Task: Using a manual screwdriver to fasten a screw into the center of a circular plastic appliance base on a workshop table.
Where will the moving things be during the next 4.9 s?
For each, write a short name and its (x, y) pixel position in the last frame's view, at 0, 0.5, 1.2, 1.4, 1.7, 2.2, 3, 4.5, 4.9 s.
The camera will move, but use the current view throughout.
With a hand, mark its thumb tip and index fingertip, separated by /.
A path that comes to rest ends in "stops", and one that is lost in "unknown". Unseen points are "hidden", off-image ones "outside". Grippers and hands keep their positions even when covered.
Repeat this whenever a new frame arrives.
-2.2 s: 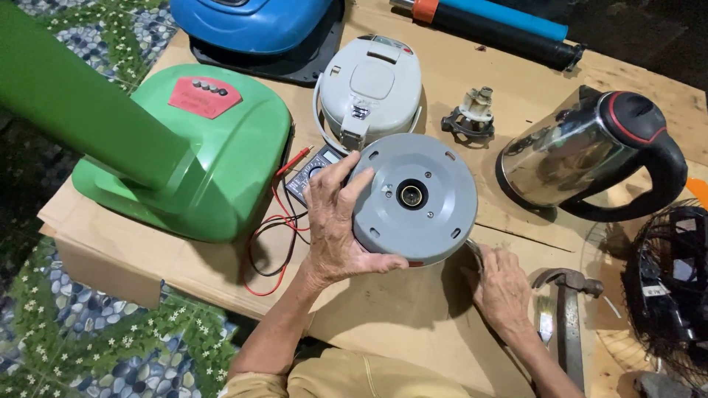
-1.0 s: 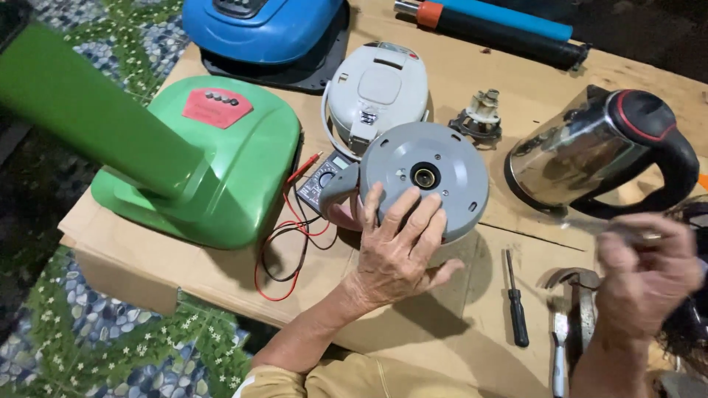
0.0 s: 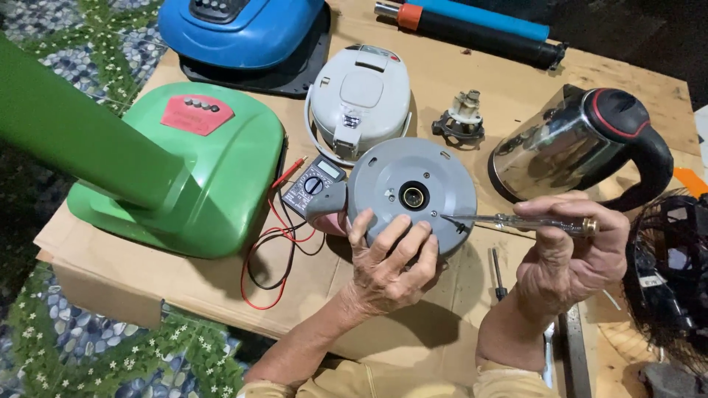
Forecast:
clear-handled tester screwdriver: (524, 222) (518, 216) (511, 206) (497, 194) (491, 194) (472, 192) (485, 203) (500, 204) (495, 212)
left hand: (423, 252)/(435, 246) (429, 251)/(437, 247) (431, 251)/(439, 237) (429, 253)/(439, 239) (437, 250)/(433, 233) (437, 252)/(438, 235) (443, 244)/(434, 232) (433, 257)/(438, 242) (436, 265)/(440, 251)
right hand: (552, 225)/(565, 211) (547, 216)/(558, 202) (521, 194)/(549, 179) (504, 178)/(534, 167) (519, 196)/(524, 176) (469, 181)/(479, 163) (477, 204)/(497, 191) (491, 203)/(523, 175) (514, 203)/(531, 183)

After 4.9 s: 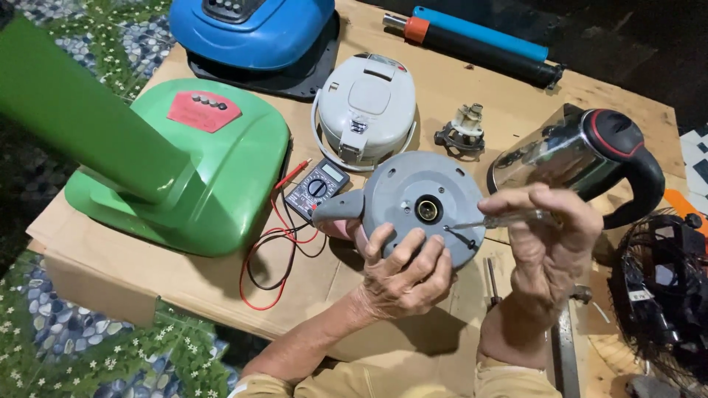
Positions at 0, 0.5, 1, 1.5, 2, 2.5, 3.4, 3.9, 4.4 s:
pink electric kettle with round grey base: (423, 211) (417, 208) (418, 203) (405, 196) (430, 204) (422, 190) (403, 192) (401, 197) (399, 210)
clear-handled tester screwdriver: (503, 220) (488, 232) (492, 210) (483, 198) (492, 208) (510, 213) (503, 210) stops
left hand: (443, 269)/(447, 256) (439, 257)/(442, 252) (440, 253)/(444, 244) (439, 252)/(432, 233) (464, 256)/(460, 251) (444, 228)/(446, 221) (421, 249)/(423, 206) (438, 145)/(453, 123) (436, 164)/(435, 156)
right hand: (522, 212)/(541, 193) (502, 256)/(512, 230) (494, 199)/(517, 188) (496, 194)/(512, 173) (468, 203)/(473, 188) (522, 215)/(539, 205) (523, 209)/(537, 198) (536, 194)/(546, 195) (526, 200)/(538, 191)

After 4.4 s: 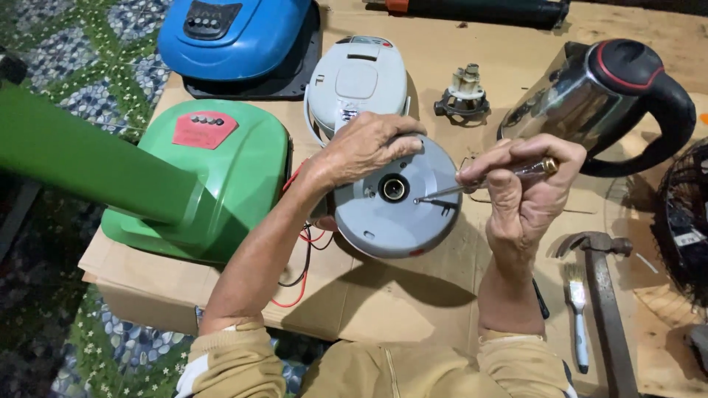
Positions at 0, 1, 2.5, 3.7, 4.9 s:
pink electric kettle with round grey base: (395, 196) (390, 186) (405, 202) (409, 209) (406, 208)
clear-handled tester screwdriver: (489, 182) (472, 208) (547, 227) (507, 224) (512, 202)
left hand: (422, 142)/(425, 133) (380, 128)/(386, 120) (410, 267)/(352, 166) (415, 277)/(354, 174) (413, 276)/(350, 173)
right hand: (504, 167)/(519, 154) (406, 256)/(463, 170) (525, 221)/(525, 204) (511, 240)/(514, 226) (522, 200)/(527, 192)

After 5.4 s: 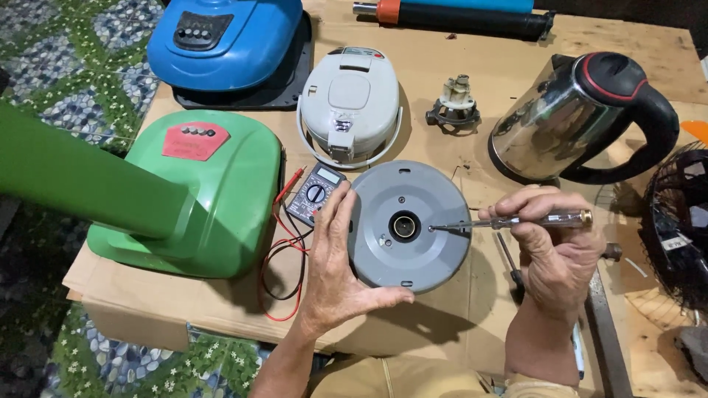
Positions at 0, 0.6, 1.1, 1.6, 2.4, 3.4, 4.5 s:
pink electric kettle with round grey base: (407, 227) (409, 227) (409, 227) (416, 227) (411, 219) (407, 221) (399, 211)
clear-handled tester screwdriver: (512, 222) (514, 225) (515, 226) (505, 220) (486, 224) (474, 223) (460, 217)
left hand: (415, 296)/(350, 192) (416, 296)/(354, 192) (415, 295)/(354, 192) (423, 294)/(361, 191) (422, 286)/(357, 189) (424, 287)/(353, 192) (418, 277)/(345, 185)
right hand: (516, 223)/(526, 212) (521, 230)/(528, 216) (520, 230)/(528, 217) (483, 221)/(551, 184) (496, 226)/(495, 216) (483, 223)/(485, 213) (441, 230)/(466, 206)

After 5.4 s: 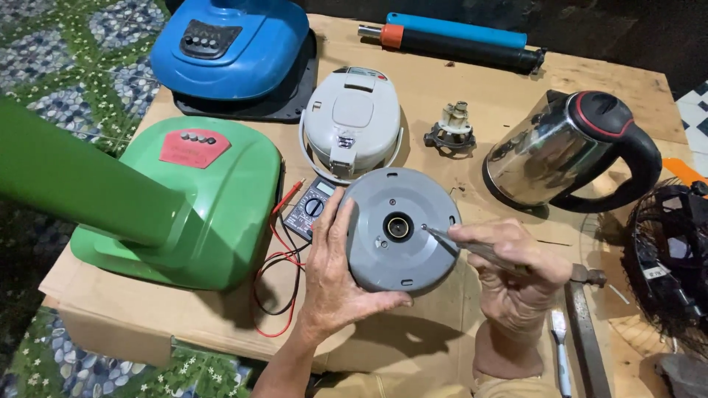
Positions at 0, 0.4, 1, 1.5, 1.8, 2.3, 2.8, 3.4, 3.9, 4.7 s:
pink electric kettle with round grey base: (400, 230) (413, 237) (420, 240) (431, 252) (428, 252) (421, 248) (422, 249) (421, 247) (426, 246) (425, 242)
clear-handled tester screwdriver: (476, 248) (496, 236) (495, 249) (510, 250) (505, 261) (489, 264) (494, 255) (493, 267) (499, 255) (488, 246)
left hand: (413, 297)/(349, 200) (425, 308)/(366, 206) (432, 305)/(373, 207) (439, 326)/(388, 218) (434, 322)/(383, 218) (431, 314)/(376, 216) (435, 314)/(374, 219) (432, 310)/(371, 216) (437, 313)/(378, 214) (435, 308)/(377, 210)
right hand: (479, 262)/(500, 245) (488, 230)/(536, 216) (493, 253)/(523, 240) (507, 251)/(557, 230) (506, 275)/(542, 257) (484, 280)/(497, 262) (502, 257)/(534, 243) (496, 266)/(515, 261) (493, 260)/(528, 243) (473, 247)/(490, 232)

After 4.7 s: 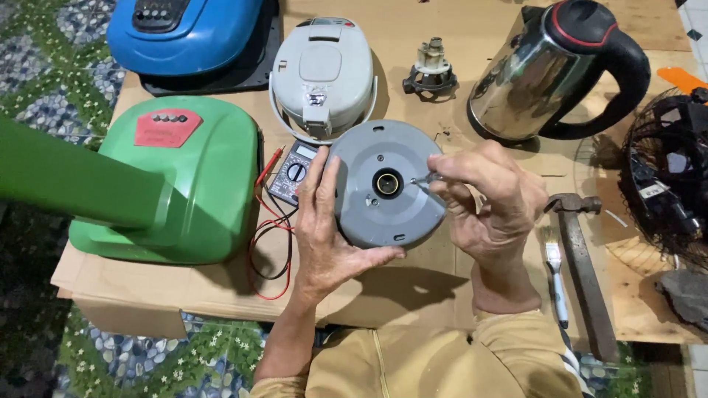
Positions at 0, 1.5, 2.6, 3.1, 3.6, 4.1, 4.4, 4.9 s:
clear-handled tester screwdriver: (445, 177) (456, 191) (451, 196) (463, 173) (466, 178) (470, 196) (466, 184) (467, 185)
right hand: (430, 181)/(444, 162) (483, 194)/(473, 183) (467, 219)/(464, 208) (469, 175)/(487, 151) (464, 179)/(497, 159) (481, 205)/(484, 190) (480, 191)/(493, 169) (469, 186)/(494, 169)

